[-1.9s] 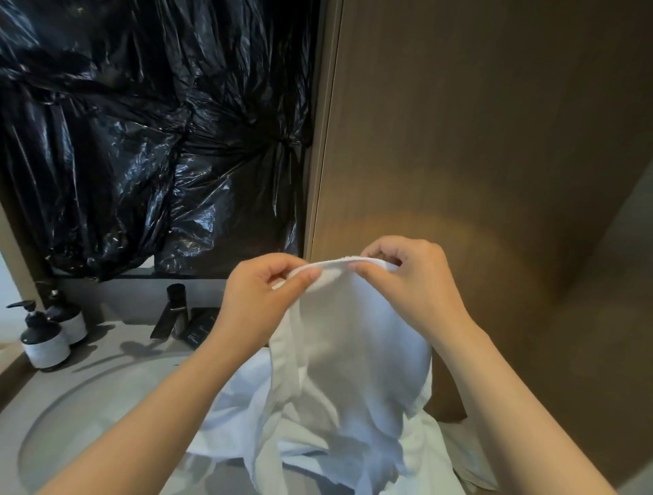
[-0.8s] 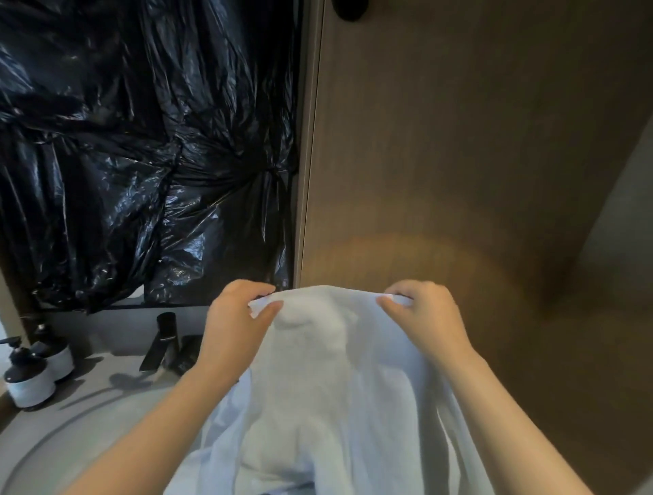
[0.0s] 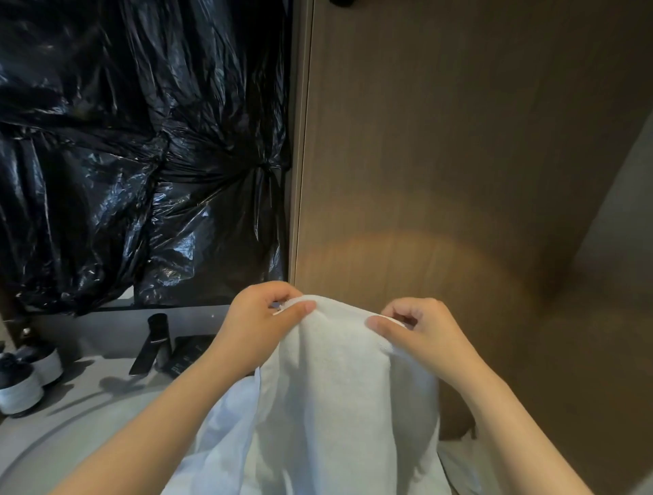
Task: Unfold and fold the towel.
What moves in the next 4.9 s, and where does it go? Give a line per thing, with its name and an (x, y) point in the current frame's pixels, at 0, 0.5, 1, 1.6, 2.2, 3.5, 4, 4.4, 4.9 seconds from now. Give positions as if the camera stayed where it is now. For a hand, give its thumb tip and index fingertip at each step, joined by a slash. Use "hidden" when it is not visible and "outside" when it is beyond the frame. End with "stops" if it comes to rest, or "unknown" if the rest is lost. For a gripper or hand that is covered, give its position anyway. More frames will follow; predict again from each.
white hand towel: (342, 398) (336, 401) (351, 416) (329, 404) (331, 411) (317, 478) (312, 488) (310, 490) (311, 493)
left hand: (309, 300)/(310, 308) (275, 288)/(276, 297) (351, 328)/(353, 280) (305, 291)/(309, 301) (302, 318)/(286, 302) (279, 418)/(281, 412) (296, 431)/(305, 422) (299, 435)/(311, 425) (288, 419)/(297, 409)
right hand: (367, 318)/(385, 336) (394, 317)/(401, 335) (365, 312)/(359, 320) (380, 330)/(422, 349) (408, 310)/(394, 314) (347, 413)/(343, 424) (321, 423)/(315, 439) (319, 424)/(314, 438) (330, 411)/(328, 421)

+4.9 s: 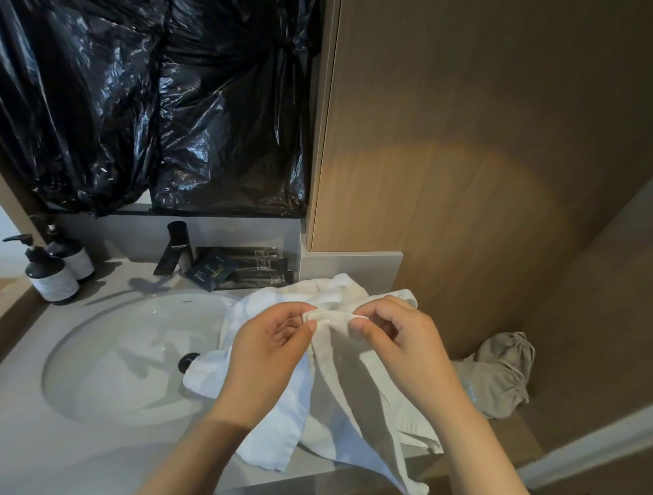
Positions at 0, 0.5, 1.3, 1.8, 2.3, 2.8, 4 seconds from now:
white hand towel: (332, 388) (304, 342) (317, 290) (357, 239) (360, 228) (361, 289) (358, 357)
left hand: (310, 322)/(320, 314) (274, 235)/(294, 237) (226, 120)/(240, 115) (224, 82)/(236, 78) (223, 67)/(233, 48) (315, 139)/(320, 119) (359, 294)/(364, 284)
right hand: (354, 319)/(352, 327) (387, 305)/(385, 313) (438, 226)/(444, 267) (522, 124)/(516, 118) (530, 95)/(534, 108) (483, 226)/(484, 227) (390, 272)/(377, 274)

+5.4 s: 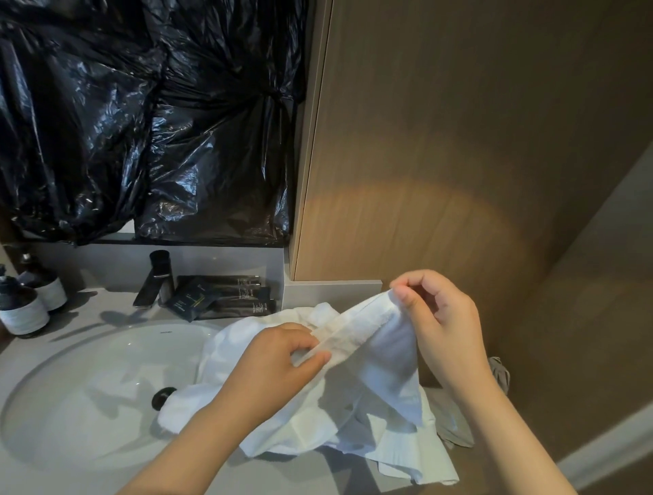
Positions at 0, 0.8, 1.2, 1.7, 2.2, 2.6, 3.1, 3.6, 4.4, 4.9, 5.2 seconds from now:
white hand towel: (342, 383) (397, 317) (406, 308) (388, 291) (390, 308) (378, 302) (366, 296) (329, 297) (324, 343) (331, 374) (338, 377)
left hand: (329, 349)/(318, 373) (304, 266)/(291, 284) (284, 246)/(274, 267) (261, 236)/(254, 249) (256, 249)/(227, 272) (244, 225)/(244, 231) (249, 206)/(245, 209) (262, 160)/(254, 177) (345, 250)/(327, 256) (335, 306)/(334, 306) (342, 313)/(335, 301)
right hand: (397, 288)/(390, 293) (456, 149)/(448, 154) (478, 132)/(469, 137) (478, 142)/(470, 145) (484, 153)/(474, 158) (496, 177)/(486, 178) (502, 189)/(492, 190) (481, 231)/(473, 230) (360, 269)/(357, 284) (353, 281)/(345, 278) (366, 278)/(361, 285)

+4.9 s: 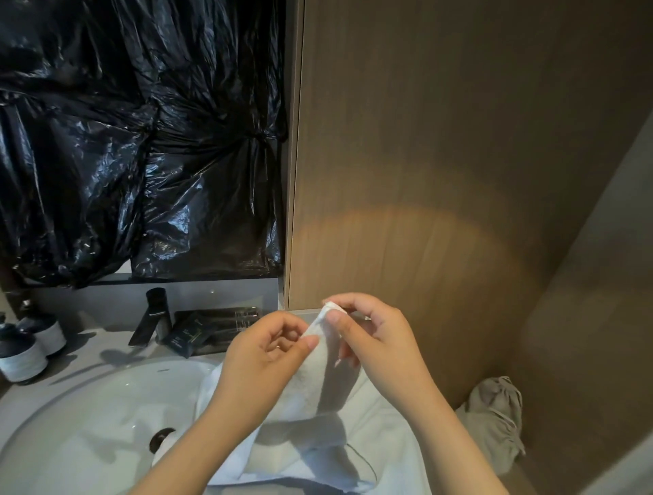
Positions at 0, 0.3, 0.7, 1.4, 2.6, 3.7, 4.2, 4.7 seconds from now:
white hand towel: (311, 408) (318, 411) (328, 398) (352, 346) (347, 345) (369, 278) (373, 288) (351, 365)
left hand: (314, 338)/(313, 338) (322, 344)/(313, 332) (308, 359)/(309, 364) (273, 358)/(278, 349) (232, 319)/(224, 326) (254, 178)/(245, 178) (251, 150)/(246, 162) (258, 245)/(248, 252)
right hand: (329, 311)/(321, 310) (342, 308)/(337, 315) (374, 272)/(366, 276) (427, 213)/(414, 220) (444, 223)/(432, 235) (525, 162)/(508, 176) (550, 161)/(528, 180) (486, 264)/(477, 266)

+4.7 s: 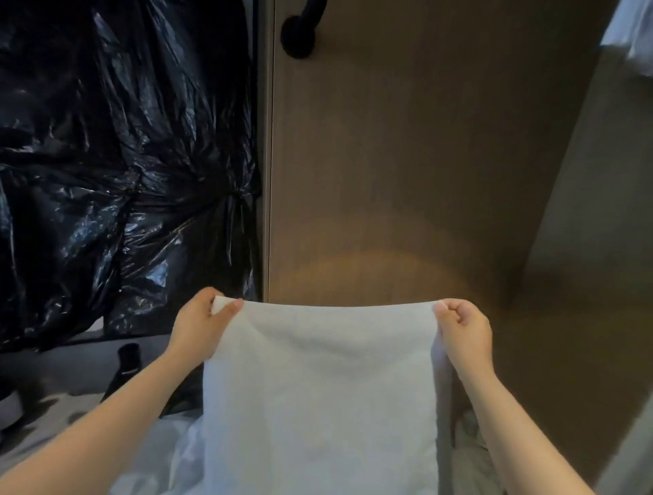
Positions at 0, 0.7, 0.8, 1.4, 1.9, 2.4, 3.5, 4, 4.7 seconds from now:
white hand towel: (329, 408) (318, 475) (318, 476) outside outside outside (279, 481) (259, 453) (272, 432)
left hand: (236, 297)/(226, 304) (258, 364)/(251, 379) (264, 365)/(262, 378) (280, 406)/(285, 404) (270, 422)/(281, 419) (270, 414)/(284, 409) (257, 390)/(258, 370) (218, 344)/(218, 344) (241, 323)/(244, 325)
right hand: (440, 302)/(434, 304) (387, 363)/(385, 349) (377, 363)/(374, 348) (315, 396)/(302, 391) (298, 421)/(287, 395) (296, 404)/(295, 403) (322, 389)/(335, 407) (330, 362)/(333, 363) (338, 338)/(343, 327)

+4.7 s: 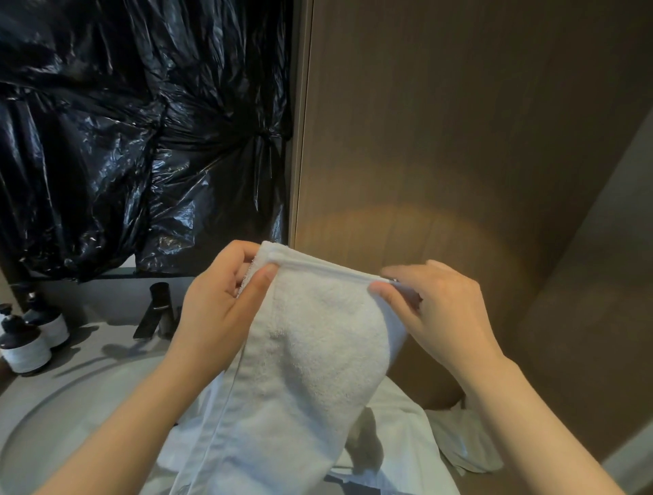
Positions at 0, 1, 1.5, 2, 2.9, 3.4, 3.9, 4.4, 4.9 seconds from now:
white hand towel: (301, 373) (318, 399) (276, 417) (324, 442) (328, 459) (333, 458) (328, 457) (322, 454) (321, 457)
left hand: (274, 261)/(277, 264) (292, 362)/(294, 360) (276, 351)/(259, 366) (330, 381)/(317, 386) (288, 424)/(271, 409) (248, 453)/(229, 467) (229, 494)/(237, 492) outside/(234, 494) outside
right hand: (374, 287)/(378, 277) (336, 283)/(344, 300) (383, 308)/(393, 336) (422, 389)/(429, 415) (405, 402)/(409, 394) (295, 448)/(307, 411) (293, 428)/(301, 403) (265, 427)/(257, 422) (316, 477)/(301, 480)

